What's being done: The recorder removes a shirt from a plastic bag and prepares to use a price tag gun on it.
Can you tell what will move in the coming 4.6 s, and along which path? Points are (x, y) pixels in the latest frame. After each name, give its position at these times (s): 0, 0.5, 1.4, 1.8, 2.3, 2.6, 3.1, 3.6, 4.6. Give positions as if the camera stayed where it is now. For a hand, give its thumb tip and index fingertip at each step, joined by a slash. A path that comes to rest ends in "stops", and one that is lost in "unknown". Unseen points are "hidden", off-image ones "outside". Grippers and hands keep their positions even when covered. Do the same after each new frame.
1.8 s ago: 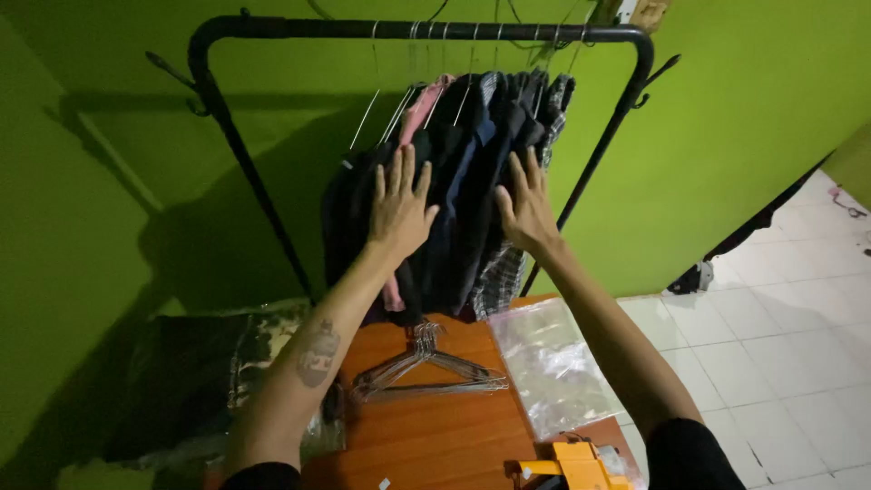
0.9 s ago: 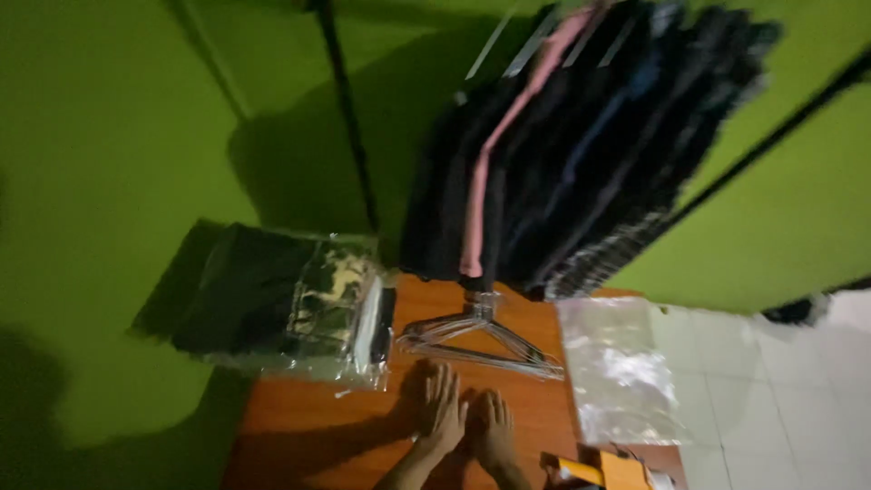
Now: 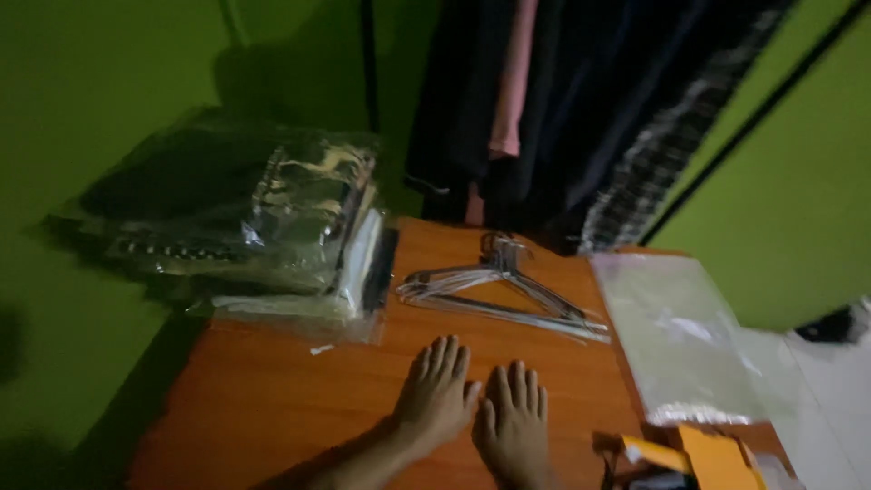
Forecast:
black printed T-shirt: (231, 188) (231, 188) (231, 188) (231, 188) (222, 236) (250, 248) (305, 274) (335, 284) (460, 426)
clear plastic shirt bag: (231, 191) (231, 191) (231, 191) (231, 191) (222, 236) (251, 249) (306, 279) (336, 290) (460, 431)
left hand: (478, 386)/(460, 348) (460, 374)/(445, 347) (381, 234)/(334, 190) (345, 228)/(310, 199) (307, 212)/(296, 208) (341, 253)/(337, 222) (324, 234)/(282, 209) (267, 237)/(247, 245) (436, 392)/(416, 345)
right hand: (489, 399)/(503, 368) (472, 388)/(486, 362) (482, 335)/(496, 312) (467, 342)/(473, 323) (422, 291)/(407, 292) (403, 207)/(367, 224) (397, 230)/(385, 229) (420, 254)/(404, 249) (494, 376)/(518, 334)

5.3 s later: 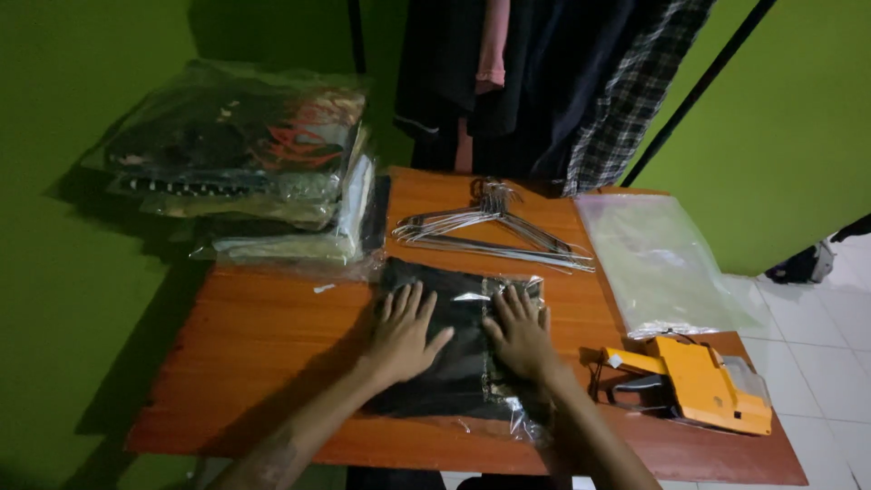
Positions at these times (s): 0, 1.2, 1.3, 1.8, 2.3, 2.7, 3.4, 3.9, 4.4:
left hand: (448, 335)/(430, 293) (491, 308)/(489, 278) (491, 310)/(490, 280) (499, 318)/(492, 280) stops
right hand: (487, 320)/(499, 291) (530, 286)/(528, 280) (529, 286)/(527, 279) (525, 287)/(520, 279) (530, 283)/(529, 279) (560, 277)/(555, 279) (529, 310)/(549, 283) (553, 293)/(581, 272) (536, 330)/(565, 302)

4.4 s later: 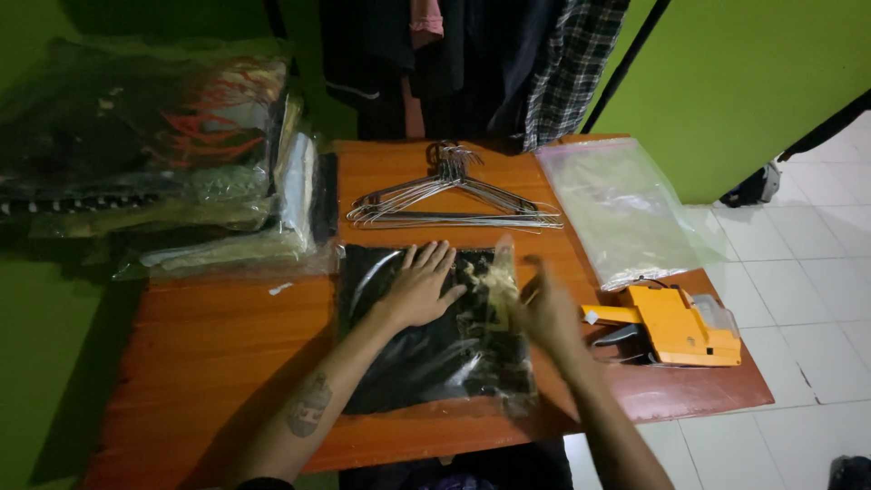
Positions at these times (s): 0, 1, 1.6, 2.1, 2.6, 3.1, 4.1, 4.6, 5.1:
black printed T-shirt: (433, 327) (435, 324) (433, 327) (432, 328) (435, 326) (435, 326) (440, 328) (500, 321) (640, 281)
left hand: (464, 288)/(452, 246) (466, 298)/(451, 247) (431, 291)/(419, 245) (407, 305)/(394, 266) (368, 289)/(348, 266) (354, 286)/(345, 289) stops
right hand: (501, 293)/(526, 260) (571, 314)/(578, 304) (522, 314)/(533, 301) (556, 280)/(546, 289) (540, 316)/(545, 295) (542, 293)/(527, 289) (543, 307)/(518, 305) (562, 322)/(565, 285) (685, 265)/(683, 206)

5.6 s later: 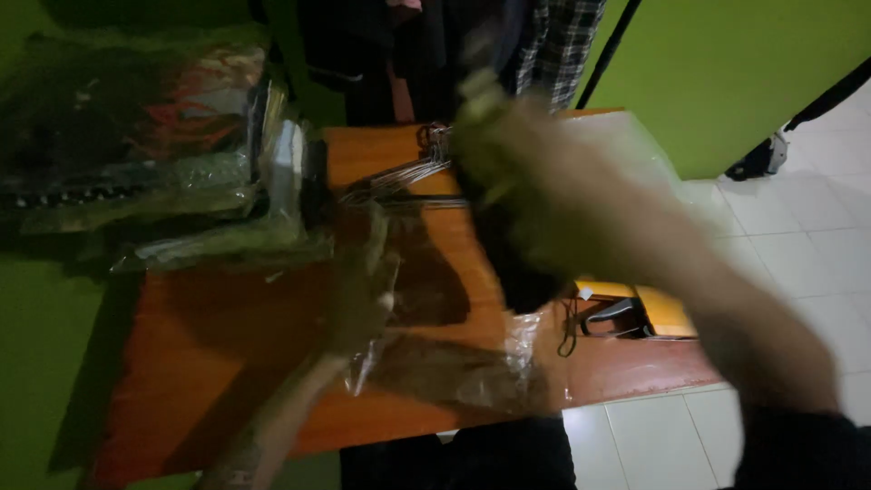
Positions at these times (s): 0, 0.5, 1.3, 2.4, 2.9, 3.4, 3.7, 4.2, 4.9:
black printed T-shirt: (506, 204) (346, 326) (359, 336) (370, 329) (451, 290) stops
clear plastic shirt bag: (442, 327) (501, 306) (514, 323) (614, 256) (575, 216) (548, 143) (545, 217) (644, 155) (614, 198)
left hand: (386, 280)/(385, 255) (314, 285)/(312, 268) (402, 277)/(397, 241) (429, 283)/(412, 227) (569, 186)/(579, 130) (532, 92)/(529, 94) (524, 117)/(518, 126) (552, 185)/(550, 176) (548, 209)/(558, 214)
right hand: (513, 220)/(466, 148) (381, 467)/(324, 404) (519, 254)/(517, 234) (626, 158)/(615, 166) (631, 98)/(621, 103) (726, 140)/(644, 174) (685, 211)/(632, 199) (722, 173)/(721, 163) (691, 204)/(679, 193)

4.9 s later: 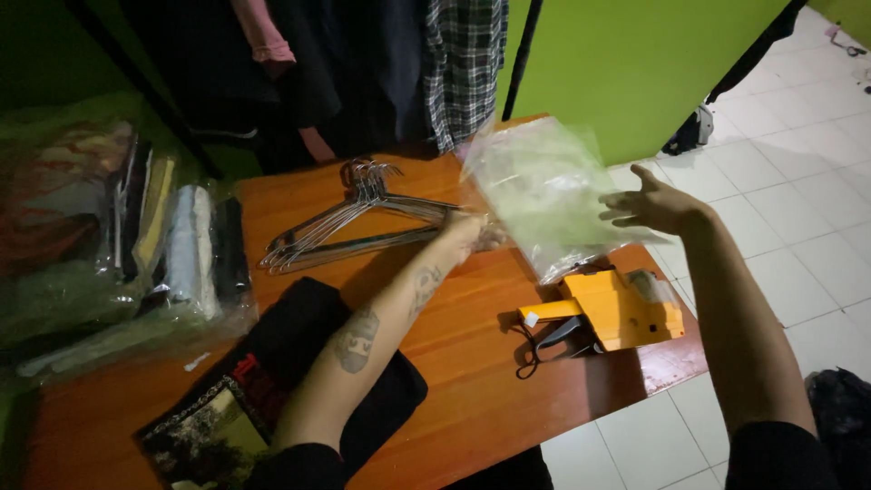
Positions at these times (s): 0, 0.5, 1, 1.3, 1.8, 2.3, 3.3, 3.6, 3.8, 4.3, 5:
black printed T-shirt: (272, 395) (272, 395) (272, 395) (272, 395) (272, 395) (272, 395) outside (238, 476) (302, 447) (351, 403) (348, 403)
left hand: (489, 216)/(500, 219) (503, 244)/(504, 252) (509, 242)/(508, 255) (509, 253)/(510, 263) (518, 261)/(508, 270) (519, 257)/(513, 266) (315, 346)/(310, 316) (323, 352)/(281, 310) (334, 349)/(287, 310) (349, 291)/(343, 263) (330, 286)/(319, 275)
right hand: (625, 188)/(614, 177) (618, 206)/(615, 170) (610, 212)/(639, 184) (613, 213)/(630, 198) (616, 219)/(638, 195) (564, 212)/(568, 188) (391, 409)/(393, 360) (415, 370)/(411, 339) (434, 299)/(433, 277) (418, 264)/(417, 257) (424, 255)/(428, 248)

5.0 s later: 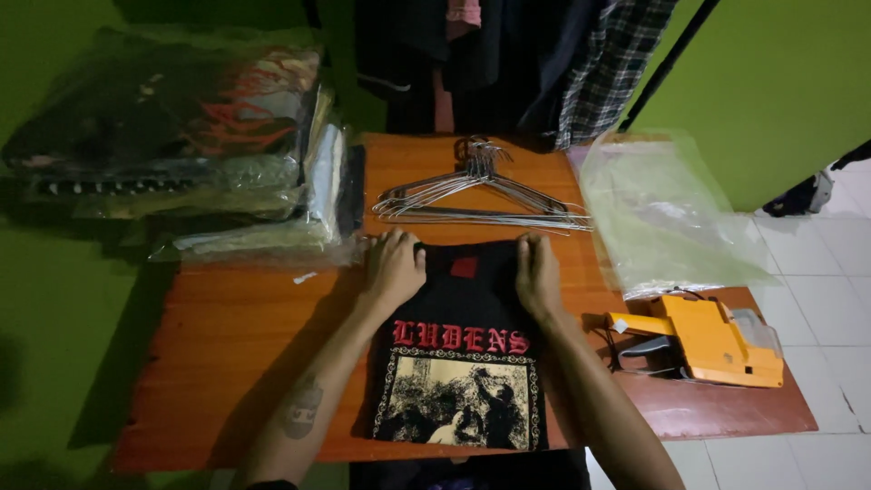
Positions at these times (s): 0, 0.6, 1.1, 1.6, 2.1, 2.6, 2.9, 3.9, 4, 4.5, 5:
orange price tag gun: (705, 339) (705, 339) (705, 339) (705, 339) (705, 339) (705, 339) (705, 339) (705, 339) (698, 334) (701, 326) (704, 291)
left hand: (422, 251)/(414, 239) (418, 254)/(414, 224) (398, 252)/(376, 235) (383, 261)/(384, 249) (455, 278)/(441, 245) (431, 264)/(414, 236) (418, 264)/(409, 247) (504, 293)/(501, 251) (551, 316)/(550, 280) (635, 338)/(628, 324) (599, 321)/(612, 286)
right hand: (521, 244)/(525, 239) (529, 262)/(527, 233) (524, 261)/(531, 251) (532, 248)/(540, 237) (477, 283)/(487, 242) (518, 261)/(523, 243) (521, 253)/(525, 245) (684, 296)/(690, 279) (721, 321)/(731, 308) (757, 329)/(753, 331) (766, 301)/(764, 292)

